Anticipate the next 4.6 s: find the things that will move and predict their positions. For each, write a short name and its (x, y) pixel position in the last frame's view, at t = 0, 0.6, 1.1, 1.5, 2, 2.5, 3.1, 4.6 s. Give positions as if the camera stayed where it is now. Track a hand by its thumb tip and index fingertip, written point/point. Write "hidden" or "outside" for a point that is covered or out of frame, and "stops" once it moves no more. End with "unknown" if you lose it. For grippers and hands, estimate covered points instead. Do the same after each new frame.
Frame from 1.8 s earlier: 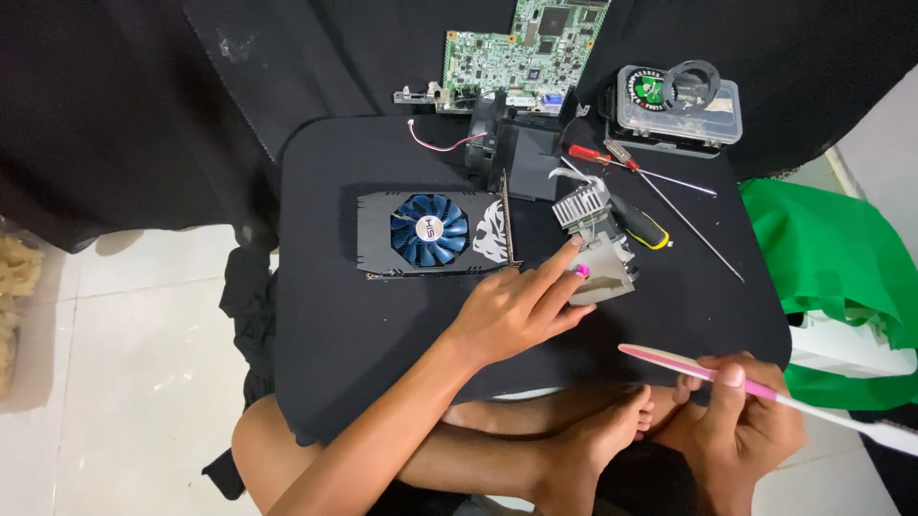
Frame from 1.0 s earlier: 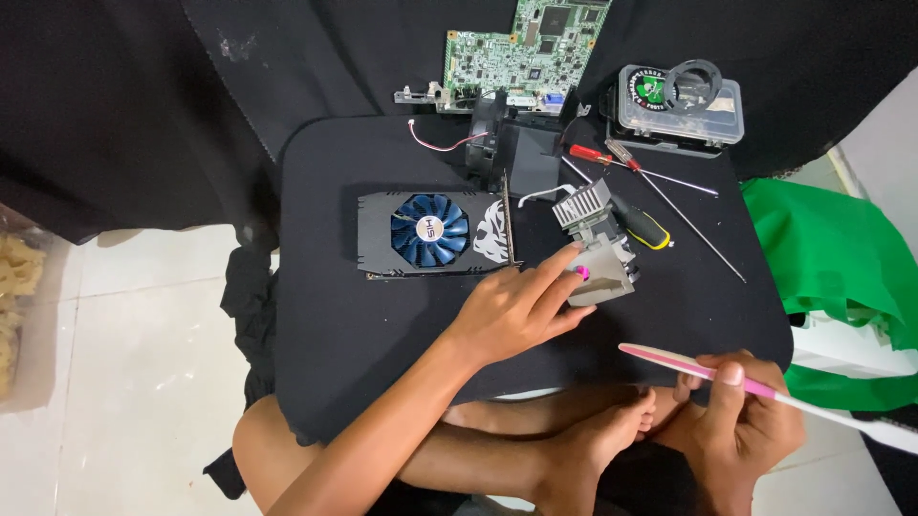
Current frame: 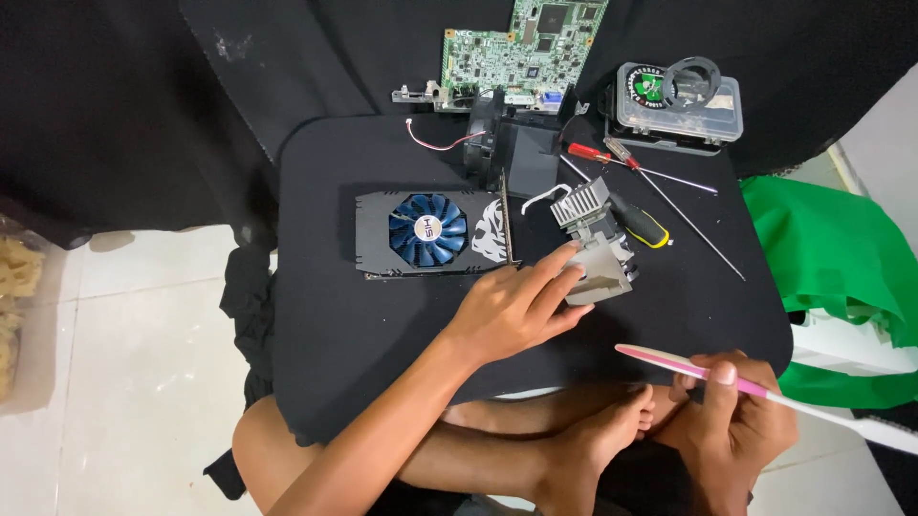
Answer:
pink and white toothbrush: (767, 394) (728, 359) (668, 332) (659, 328) (641, 354) (643, 358) (656, 342) (662, 338)
left hand: (581, 292)/(571, 263) (579, 293)/(567, 273) (578, 292)/(569, 273) (578, 295)/(573, 268) (594, 311)/(573, 263) (596, 316)/(579, 269) (595, 311)/(573, 267) (593, 308)/(577, 261)
right hand: (717, 365)/(702, 373) (700, 355)/(677, 375) (671, 360)/(654, 344) (658, 357)/(655, 336) (663, 395)/(657, 363) (669, 406)/(653, 362) (685, 383)/(675, 348) (694, 378)/(686, 349)

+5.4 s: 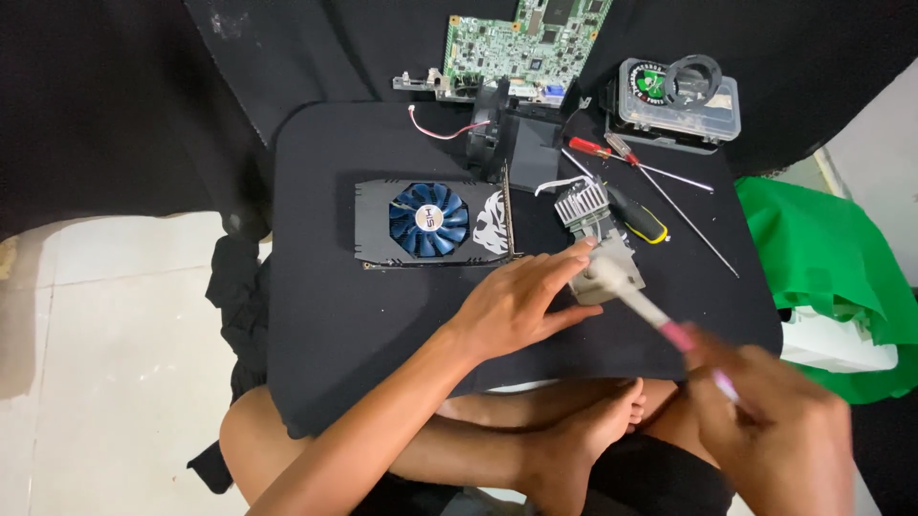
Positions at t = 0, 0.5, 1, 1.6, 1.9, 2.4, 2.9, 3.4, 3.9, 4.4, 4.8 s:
pink and white toothbrush: (671, 331) (667, 332) (657, 339) (659, 334) (661, 335) (677, 326) (674, 326) (620, 340) (696, 342) (664, 341) (661, 340)
grey metal projector lens assembly with heatsink: (600, 239) (600, 239) (601, 238) (600, 238) (603, 238) (602, 237) (602, 237) (607, 238) (617, 241) stops
left hand: (594, 304)/(580, 253) (594, 303)/(581, 255) (598, 305)/(582, 259) (598, 305)/(584, 254) (600, 302)/(586, 250) (596, 299)/(584, 249) (593, 302)/(582, 245) (582, 305)/(575, 249) (594, 300)/(578, 271) (596, 289)/(594, 271) (589, 288)/(589, 272)
right hand: (704, 379)/(699, 347) (692, 371)/(686, 340) (690, 383)/(681, 352) (702, 376)/(687, 345) (702, 379)/(690, 348) (715, 364)/(710, 340) (698, 366)/(696, 343) (641, 381)/(634, 352) (702, 370)/(685, 356) (671, 363)/(656, 358) (670, 362)/(654, 358)

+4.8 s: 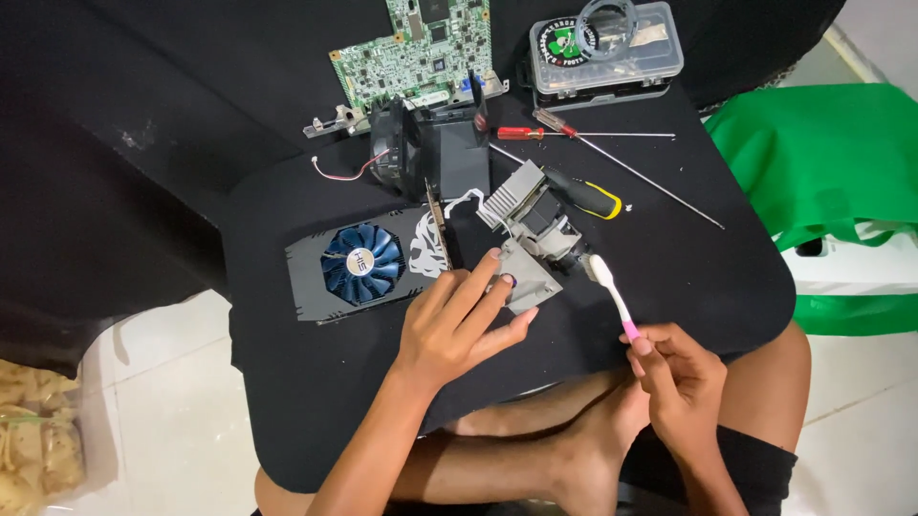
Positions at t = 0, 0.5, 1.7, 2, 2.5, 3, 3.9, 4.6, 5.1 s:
pink and white toothbrush: (627, 322) (604, 324) (529, 336) (532, 336) (540, 350) (570, 342) (602, 338) (598, 332) (588, 322)
grey metal projector lens assembly with heatsink: (531, 236) (527, 238) (515, 242) stops
left hand: (520, 293)/(506, 280) (518, 305)/(482, 272) (511, 319)/(475, 254) (507, 318)/(475, 254) (512, 319)/(479, 258) stops
right hand: (639, 345)/(623, 343) (617, 349)/(611, 344) (563, 378)/(533, 343) (565, 375)/(535, 342) (582, 394)/(552, 360) (602, 382)/(579, 348) (624, 386)/(618, 375) (616, 369)/(602, 342) (606, 355)/(590, 333)

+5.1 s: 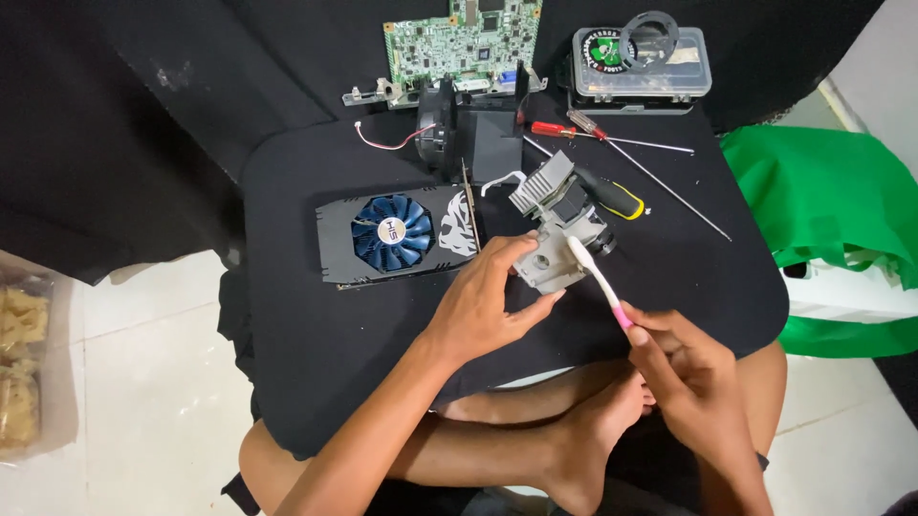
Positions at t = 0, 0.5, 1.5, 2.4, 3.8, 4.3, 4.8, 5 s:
pink and white toothbrush: (618, 310) (576, 300) (574, 300) (582, 302) (604, 301) (595, 292) (615, 324) (609, 321)
left hand: (552, 295)/(531, 240) (552, 298)/(528, 242) (545, 299)/(513, 217) (543, 296)/(516, 226) (545, 297)/(516, 231) (547, 294)/(531, 241) (545, 293)/(527, 241) (545, 291)/(523, 247)
right hand: (635, 342)/(620, 320) (586, 336)/(585, 314) (593, 343)/(590, 311) (602, 345)/(602, 309) (624, 334)/(626, 297) (614, 326)/(602, 301) (644, 356)/(620, 336) (632, 352)/(612, 333)

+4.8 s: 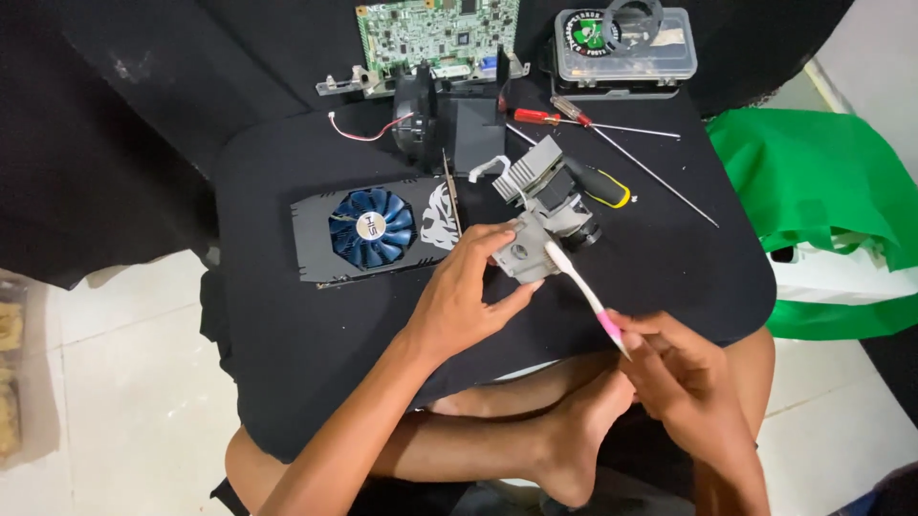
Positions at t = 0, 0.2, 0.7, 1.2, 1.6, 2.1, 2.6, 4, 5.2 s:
pink and white toothbrush: (602, 315) (596, 312) (604, 311) (613, 318) (617, 322) (610, 316) (617, 320) (620, 320) (671, 328)
grey metal projector lens assembly with heatsink: (545, 208) (546, 207) (545, 206) (545, 205) (543, 206) (543, 208) (545, 207) (544, 209) (545, 229)
left hand: (530, 286)/(511, 233) (531, 284)/(507, 239) (533, 282)/(509, 234) (529, 282)/(510, 235) (529, 284)/(509, 235) (529, 284)/(510, 237) (530, 284)/(510, 236) (534, 286)/(512, 237) (536, 297)/(532, 262)
right hand: (632, 347)/(608, 328) (620, 344)/(600, 324) (625, 336)/(610, 317) (638, 348)/(642, 331) (642, 352)/(643, 338) (634, 348)/(637, 334) (640, 351)/(641, 335) (640, 350)/(642, 336) (662, 355)/(649, 332)

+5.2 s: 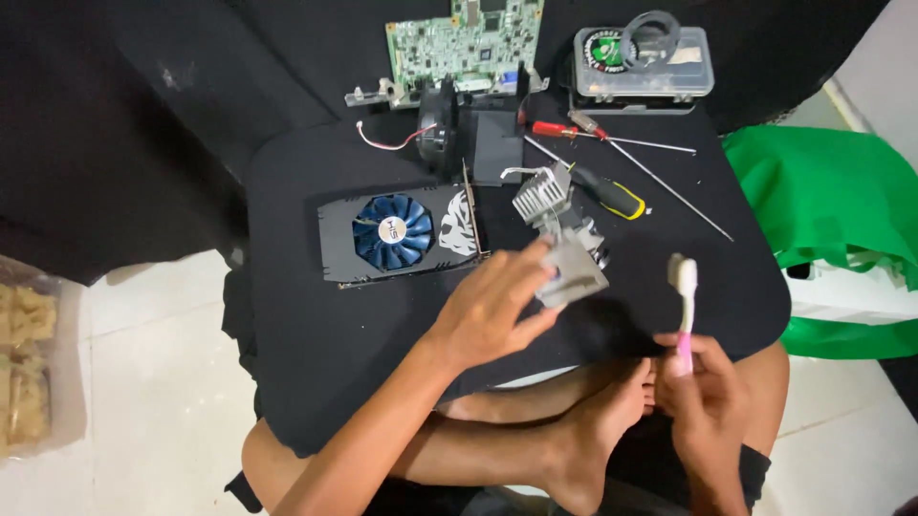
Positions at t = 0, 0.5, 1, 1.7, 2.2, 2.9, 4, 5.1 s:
pink and white toothbrush: (684, 338) (671, 294) (753, 202) (552, 56) (617, 155) (616, 136) (601, 145) (610, 138)
grey metal projector lens assembly with heatsink: (562, 236) (619, 266) (618, 232) (550, 190) (550, 186) (555, 181) (548, 180) (545, 181)
left hand: (551, 302)/(549, 267) (598, 338)/(631, 282) (540, 292)/(493, 236) (563, 193)/(533, 179) (553, 198)/(529, 175) (561, 224)/(530, 179) stops
right hand: (674, 364)/(661, 341) (600, 324)/(648, 297) (666, 251)/(677, 217) (548, 91)/(544, 97) (648, 160)/(643, 176) (655, 135)/(642, 133) (630, 147)/(632, 164) (646, 135)/(639, 138)

